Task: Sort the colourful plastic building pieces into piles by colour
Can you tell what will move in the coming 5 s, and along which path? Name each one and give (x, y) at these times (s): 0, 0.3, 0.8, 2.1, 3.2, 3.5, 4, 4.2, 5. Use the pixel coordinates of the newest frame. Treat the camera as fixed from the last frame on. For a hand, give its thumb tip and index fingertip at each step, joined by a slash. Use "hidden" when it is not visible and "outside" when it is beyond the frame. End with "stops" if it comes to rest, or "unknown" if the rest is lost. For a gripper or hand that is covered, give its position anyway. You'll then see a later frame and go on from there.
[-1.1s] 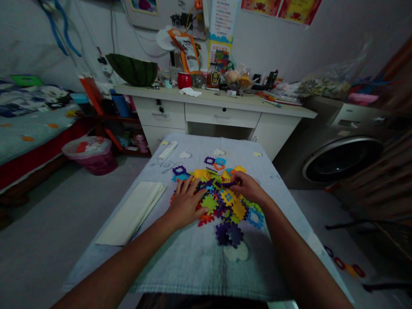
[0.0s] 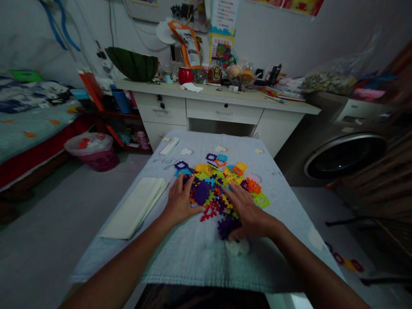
left hand: (204, 207)/(194, 177) (205, 205)/(196, 178) (204, 203)/(202, 187) (210, 182)/(202, 167) (212, 222)/(207, 181) (205, 197)/(203, 176) (196, 174)/(194, 165) (193, 169)/(191, 163) (206, 182)/(192, 158)
right hand: (228, 237)/(223, 190) (224, 226)/(222, 190) (215, 181)/(219, 161) (233, 183)/(236, 174) (223, 172)/(220, 165) (221, 172)/(218, 170) (237, 169)/(232, 166) (222, 156)/(223, 152) (207, 161)/(202, 155)

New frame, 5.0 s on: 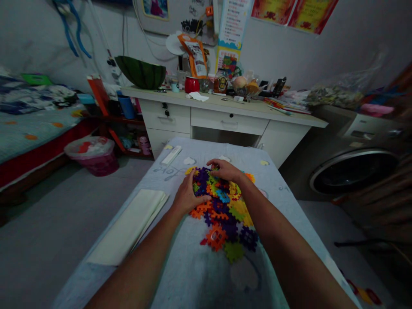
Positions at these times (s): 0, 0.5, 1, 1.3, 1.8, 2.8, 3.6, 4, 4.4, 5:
pile of colourful plastic building pieces: (221, 204) (222, 205) (221, 206) (220, 210) (218, 208) (222, 208) (220, 198) (217, 196) stops
left hand: (209, 197)/(196, 170) (203, 189)/(199, 174) (209, 195)/(206, 176) (207, 192)/(204, 175) (192, 182)/(190, 171) (209, 242)/(208, 195) (220, 223)/(213, 191) (212, 207)/(206, 188) (212, 213)/(203, 186) (211, 217)/(211, 194)
right hand: (211, 174)/(206, 167) (239, 178)/(238, 173) (228, 181)/(224, 180) (220, 188)/(215, 179) (241, 245)/(242, 200) (240, 211)/(243, 188) (239, 222)/(234, 204) (222, 186)/(224, 180) (244, 203)/(244, 191) (255, 226)/(243, 208)

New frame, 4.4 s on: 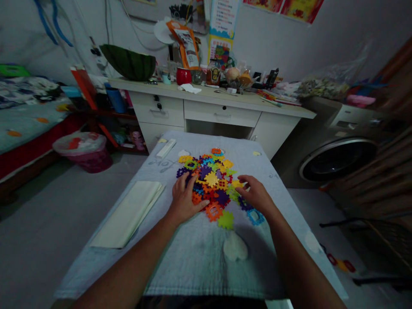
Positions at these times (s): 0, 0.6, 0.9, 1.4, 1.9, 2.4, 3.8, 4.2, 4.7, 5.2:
pile of colourful plastic building pieces: (212, 185) (212, 183) (209, 181) (207, 182) (209, 182) (208, 184) (208, 193) (210, 194) stops
left hand: (206, 200)/(197, 176) (205, 203)/(205, 183) (206, 203)/(209, 185) (204, 204)/(196, 176) (202, 195)/(196, 176) (198, 190)/(191, 174) (195, 184)/(177, 166) (198, 188)/(192, 172) (201, 205)/(196, 178) (193, 234)/(194, 183)
right hand: (236, 190)/(236, 179) (245, 209)/(235, 195) (237, 185)/(227, 180) (208, 180)/(206, 172) (222, 156)/(216, 155) unknown

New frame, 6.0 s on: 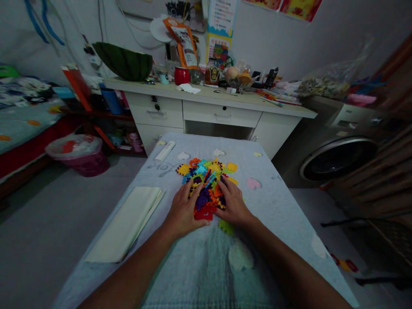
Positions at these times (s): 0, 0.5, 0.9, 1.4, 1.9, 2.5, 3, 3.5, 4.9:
small yellow building piece: (231, 167) (231, 167) (231, 167) (231, 167) (231, 167) (231, 167) (236, 160) (249, 155) (247, 151)
left hand: (208, 221)/(202, 185) (209, 221)/(200, 183) (207, 211)/(199, 183) (203, 199)/(196, 180) (193, 173)/(189, 169) (186, 171)/(187, 169) stops
right hand: (211, 212)/(217, 182) (227, 232)/(228, 186) (229, 236)/(226, 188) (230, 241)/(226, 189) (227, 215)/(228, 185) (242, 175)/(237, 169) (240, 161)/(238, 162) (254, 155)/(253, 153) (243, 160)/(246, 156)

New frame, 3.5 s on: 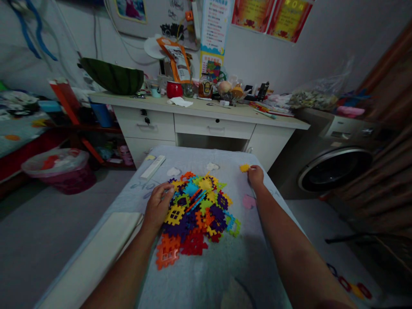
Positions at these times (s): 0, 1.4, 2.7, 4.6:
purple square frame piece: hidden hidden (223, 172) (215, 163)
right hand: (250, 169)/(248, 166) (238, 174)/(241, 169) (228, 177)/(224, 173) (246, 171)/(249, 162)

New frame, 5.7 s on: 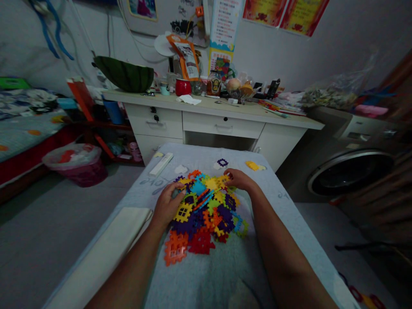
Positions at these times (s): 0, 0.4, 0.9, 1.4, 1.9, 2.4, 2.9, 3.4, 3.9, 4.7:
yellow lattice building piece: (223, 180) (228, 182) (260, 169) (256, 167) (255, 165) (255, 165) (255, 165) (255, 165) (255, 165) hidden
yellow square frame piece: hidden hidden (224, 182) (224, 182) (224, 182) (225, 182) (233, 173) (248, 174) (250, 175) (251, 165)
right hand: (226, 185)/(224, 177) (232, 182)/(231, 179) (264, 171)/(268, 170) (257, 173)/(258, 170) (232, 178)/(229, 175) (226, 185)/(224, 180) (235, 174)/(235, 171) (251, 174)/(246, 170) (255, 174)/(252, 170) (254, 173)/(252, 165)

